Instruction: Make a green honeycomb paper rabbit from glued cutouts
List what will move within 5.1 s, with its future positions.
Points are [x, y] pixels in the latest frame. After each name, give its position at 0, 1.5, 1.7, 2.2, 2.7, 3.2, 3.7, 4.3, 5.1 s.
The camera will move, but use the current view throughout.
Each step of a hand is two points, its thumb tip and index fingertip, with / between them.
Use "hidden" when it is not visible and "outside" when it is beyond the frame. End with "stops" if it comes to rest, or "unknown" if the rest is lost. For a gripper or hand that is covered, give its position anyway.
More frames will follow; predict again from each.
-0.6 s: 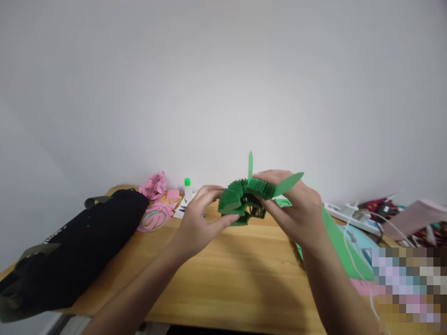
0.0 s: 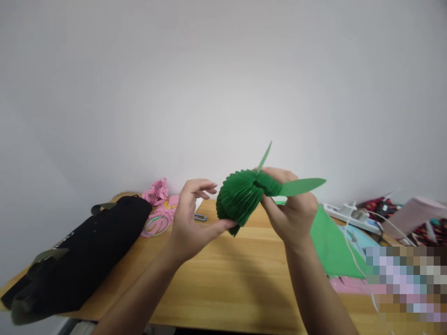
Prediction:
green honeycomb paper rabbit: [245, 195] [237, 243] [235, 242] [236, 234] [234, 233] [235, 231] [235, 217] [238, 210] [236, 194]
left hand: [230, 218]/[215, 184] [232, 236]/[233, 233] [233, 236]/[231, 231] [232, 233]/[227, 221] [231, 232]/[225, 218] [230, 232]/[224, 213] [230, 220]/[222, 199] [230, 214]/[221, 197] [239, 194]/[217, 180]
right hand: [263, 186]/[254, 173] [237, 230]/[245, 234] [241, 228]/[242, 235] [254, 227]/[249, 220] [256, 231]/[252, 229] [256, 238]/[253, 230] [260, 233]/[257, 224] [268, 231]/[264, 229] [277, 224]/[259, 217]

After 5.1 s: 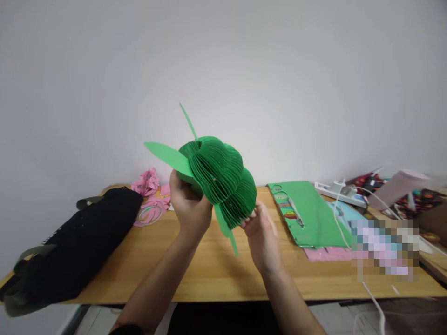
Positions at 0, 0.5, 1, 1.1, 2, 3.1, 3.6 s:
green honeycomb paper rabbit: [218, 179] [249, 162] [261, 173] [263, 177] [244, 182] [240, 179] [240, 180]
right hand: [262, 206]/[246, 201] [265, 194]/[233, 189] [265, 194]/[240, 194] [269, 196]/[237, 198] [253, 197]/[238, 210] [262, 191]/[231, 216] [259, 193]/[228, 211]

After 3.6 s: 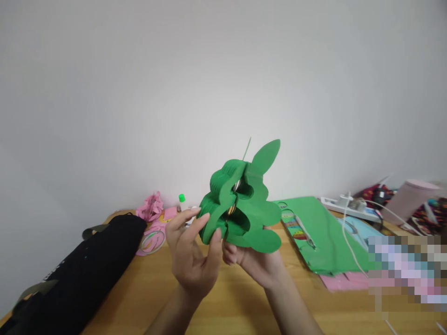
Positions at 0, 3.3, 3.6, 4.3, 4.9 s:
green honeycomb paper rabbit: [239, 203] [255, 201] [257, 201] [246, 202] [245, 201]
left hand: [213, 229]/[210, 214] [237, 262]/[249, 237] [233, 256]/[234, 229] [216, 219]/[226, 217] [219, 228]/[229, 216]

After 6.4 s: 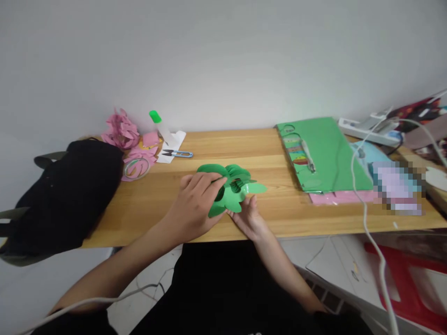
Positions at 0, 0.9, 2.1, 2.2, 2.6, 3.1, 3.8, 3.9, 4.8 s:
green honeycomb paper rabbit: [227, 188] [238, 178] [204, 177] [208, 172] [217, 156] [229, 156] [239, 167] [240, 169] [256, 145]
left hand: [226, 205]/[227, 182] [203, 162]/[205, 145] [199, 172]/[227, 172] [200, 169]/[226, 171] [196, 152]/[221, 149] [204, 154]/[220, 150] [215, 159]/[228, 163] [216, 162]/[228, 162] [248, 199]/[244, 153]
right hand: [255, 194]/[231, 187] [253, 161]/[232, 165] [249, 169]/[241, 166] [252, 167]/[237, 166] [252, 159]/[240, 153] [235, 168]/[256, 151] [243, 169]/[262, 152] [244, 170]/[263, 150] [262, 155]/[302, 137]

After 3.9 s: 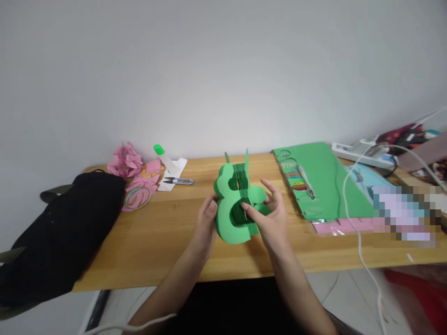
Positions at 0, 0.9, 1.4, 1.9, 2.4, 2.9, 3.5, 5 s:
green honeycomb paper rabbit: [239, 202] [252, 185] [269, 189] [248, 182] [217, 169] [231, 165] [241, 170] [236, 207]
left hand: [215, 199]/[227, 194] [247, 242]/[240, 199] [257, 257]/[283, 245] [196, 221]/[187, 162] [177, 165]/[207, 160] unknown
right hand: [242, 203]/[261, 181] [259, 190]/[295, 174] unknown

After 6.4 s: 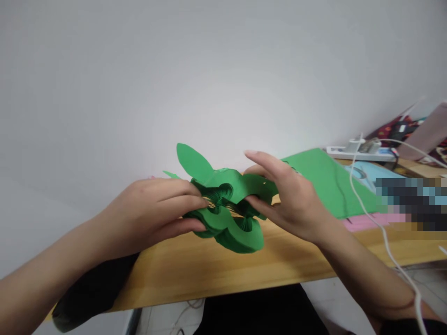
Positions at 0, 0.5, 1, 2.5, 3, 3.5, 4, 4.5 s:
green honeycomb paper rabbit: [228, 206] [231, 212] [236, 236] [241, 223] [242, 232] [232, 198] [229, 177] [240, 188]
left hand: [207, 226]/[212, 211] [202, 211]/[198, 220] [213, 226]/[213, 234] [219, 224]/[227, 228] [213, 237]/[214, 236] [220, 209]/[221, 209] [222, 184]/[234, 178] [217, 198]/[233, 195]
right hand: [253, 190]/[240, 151] [251, 194]/[233, 163] [252, 218]/[228, 192] [255, 216]/[238, 195] [257, 217]/[236, 202] [250, 185]/[229, 161] [239, 180]/[266, 143] [247, 186]/[272, 152]

